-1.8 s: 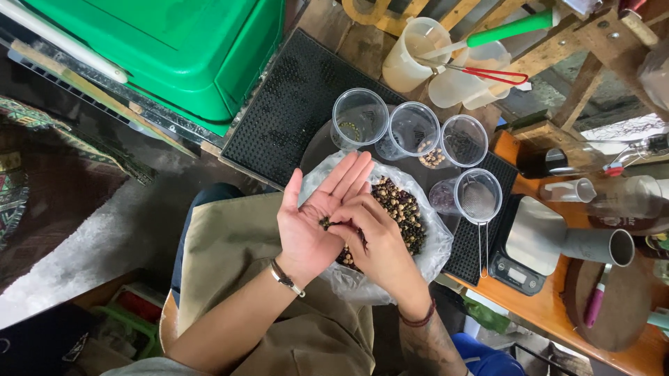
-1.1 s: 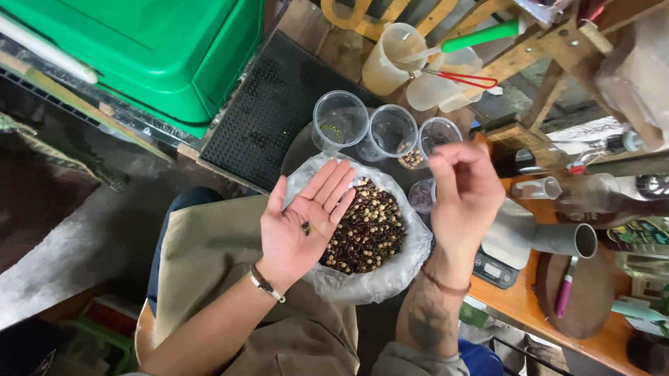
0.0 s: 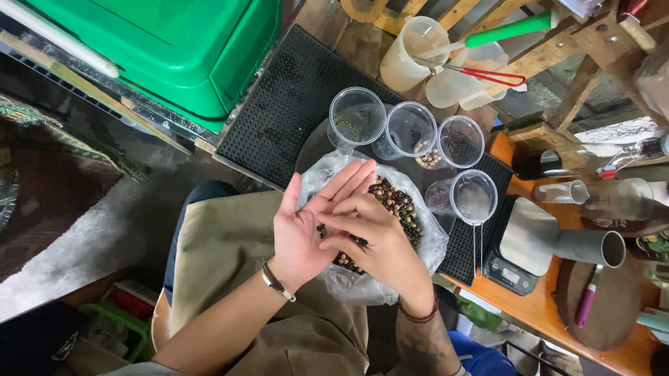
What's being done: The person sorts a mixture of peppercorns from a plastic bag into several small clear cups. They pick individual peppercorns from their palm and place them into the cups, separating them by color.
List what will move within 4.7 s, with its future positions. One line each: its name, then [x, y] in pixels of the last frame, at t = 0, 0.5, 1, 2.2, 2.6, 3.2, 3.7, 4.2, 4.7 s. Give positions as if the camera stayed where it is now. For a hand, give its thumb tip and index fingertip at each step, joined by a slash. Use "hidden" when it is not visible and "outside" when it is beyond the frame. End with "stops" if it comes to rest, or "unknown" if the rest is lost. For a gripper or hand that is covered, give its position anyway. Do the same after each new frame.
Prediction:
left hand: [293, 175]/[358, 163] [290, 176]/[358, 164] [291, 178]/[358, 165] [290, 176]/[349, 161] [285, 172]/[346, 154] [357, 58]/[409, 40] [340, 148]/[353, 144] [340, 179]/[355, 165] [365, 185]/[386, 186]
right hand: [321, 241]/[319, 212] [327, 245]/[325, 222] [316, 241]/[316, 225] [433, 131]/[437, 129] [434, 162]/[424, 158] [449, 249]/[418, 230] [449, 244]/[425, 235] [381, 205]/[380, 193] [336, 224]/[343, 212]

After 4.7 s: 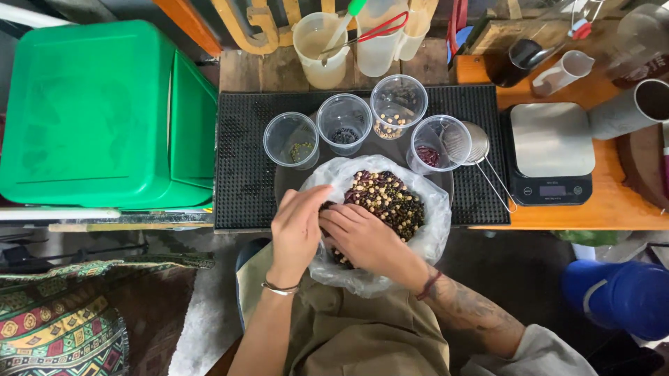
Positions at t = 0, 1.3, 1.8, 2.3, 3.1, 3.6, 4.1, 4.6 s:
handful of mixed peppercorns: hidden hidden hidden hidden hidden [372, 243] [346, 242] [343, 239]
left hand: [316, 196]/[332, 187] [292, 269]/[293, 246] [320, 272]/[337, 257] [329, 213]/[303, 180] [311, 245]/[317, 213] [334, 207]/[359, 182] [332, 206]/[354, 186] [328, 206]/[347, 192]
right hand: [326, 237]/[327, 223] [332, 203]/[340, 194] [345, 188]/[366, 212] [367, 178]/[377, 226] [377, 165]/[385, 204] [389, 186]/[380, 226] [402, 203]/[366, 236] [400, 215]/[343, 228]

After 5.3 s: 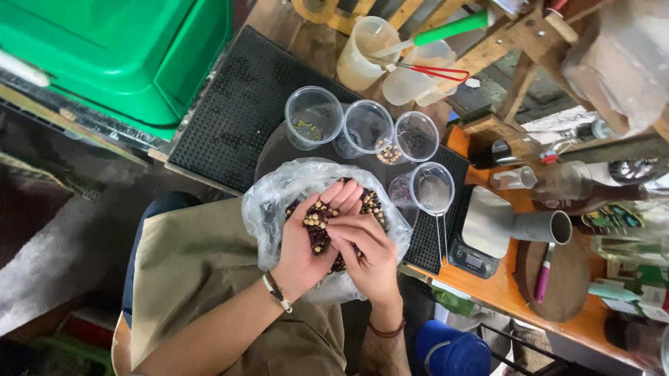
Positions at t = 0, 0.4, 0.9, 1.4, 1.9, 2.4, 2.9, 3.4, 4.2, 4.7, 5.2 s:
left hand: [319, 192]/[343, 183] [321, 194]/[348, 175] [325, 190]/[350, 176] [321, 196]/[348, 175] [322, 199]/[347, 180] [326, 198]/[354, 178] [333, 188]/[359, 175] [329, 197]/[355, 176] [331, 193]/[356, 179] [326, 200]/[352, 179] [332, 178]/[350, 183]
right hand: [334, 231]/[328, 226] [418, 161]/[422, 157] [346, 212]/[335, 212] [354, 219]/[352, 208] [337, 227]/[332, 222] [414, 195]/[418, 188] [342, 220]/[331, 214] [419, 202]/[411, 198] [340, 218]/[329, 215] [414, 168]/[417, 157] [340, 226]/[332, 205]

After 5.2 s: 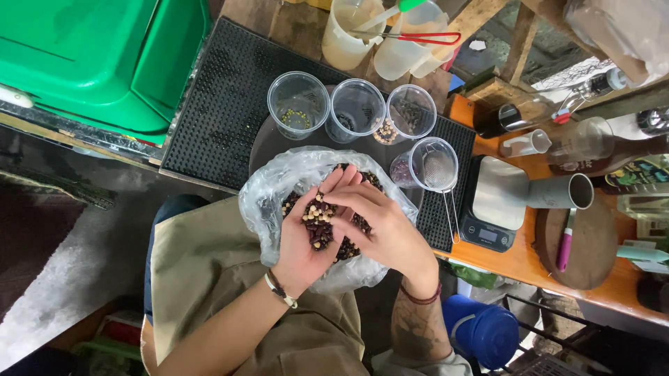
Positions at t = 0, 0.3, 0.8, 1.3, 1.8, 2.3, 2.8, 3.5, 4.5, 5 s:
left hand: [318, 170]/[337, 174] [321, 176]/[343, 169] [318, 180]/[342, 167] [317, 185]/[343, 168] [319, 179]/[344, 170] [322, 181]/[339, 185] [320, 193]/[347, 170] [330, 181]/[349, 174] [334, 185]/[355, 177] [328, 189]/[350, 168]
right hand: [333, 219]/[322, 198] [327, 218]/[317, 200] [329, 211]/[323, 197] [385, 178]/[381, 176] [342, 202]/[331, 195] [335, 201]/[327, 201] [432, 169]/[430, 164] [336, 207]/[325, 200] [341, 215]/[331, 206] [362, 217]/[356, 198]

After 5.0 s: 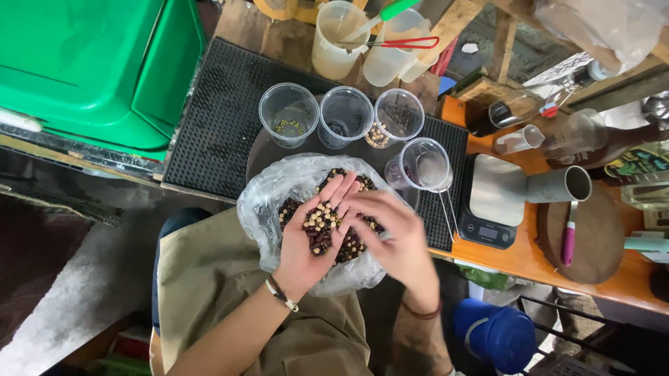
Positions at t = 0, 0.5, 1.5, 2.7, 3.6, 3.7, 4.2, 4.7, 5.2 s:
handful of mixed peppercorns: [321, 226] [320, 226] [317, 224] [316, 225] [310, 225] [309, 226] [307, 226] [308, 223] [312, 223]
few pale peppercorns: hidden hidden [370, 200] [363, 213] [325, 153] [320, 146] [298, 110] hidden hidden
left hand: [320, 192]/[341, 171] [321, 186]/[339, 177] [319, 183]/[339, 177] [316, 181]/[330, 187] [308, 198]/[328, 183] [307, 197]/[329, 176] [305, 197]/[326, 174] [306, 197]/[328, 173] [310, 196]/[332, 172]
right hand: [353, 217]/[346, 198] [328, 217]/[319, 204] [381, 188]/[362, 172] [373, 214]/[358, 178] [346, 170]/[332, 130] [342, 151]/[327, 108] [296, 105]/[282, 63] [327, 102]/[318, 53] [440, 78]/[439, 46]

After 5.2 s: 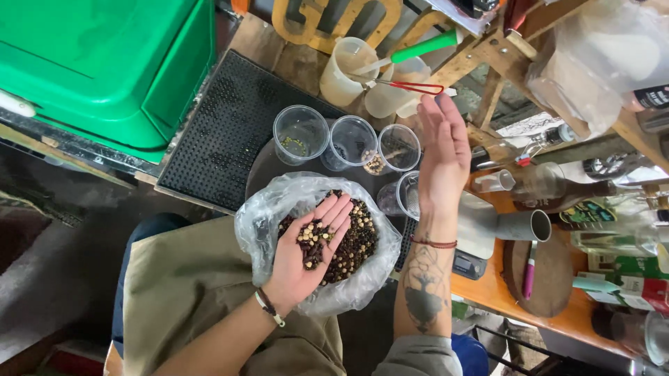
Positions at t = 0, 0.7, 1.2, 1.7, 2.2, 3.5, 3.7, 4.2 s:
left hand: [315, 215]/[337, 193] [315, 202]/[335, 188] [319, 202]/[338, 191] [321, 201]/[334, 199] [317, 215]/[340, 192] stops
right hand: [448, 123]/[449, 96] [323, 236]/[313, 213] [325, 230]/[316, 217] [329, 226]/[324, 219] [397, 157]/[406, 139] [354, 211]/[350, 212] [411, 159]/[416, 159] [322, 230]/[317, 227]

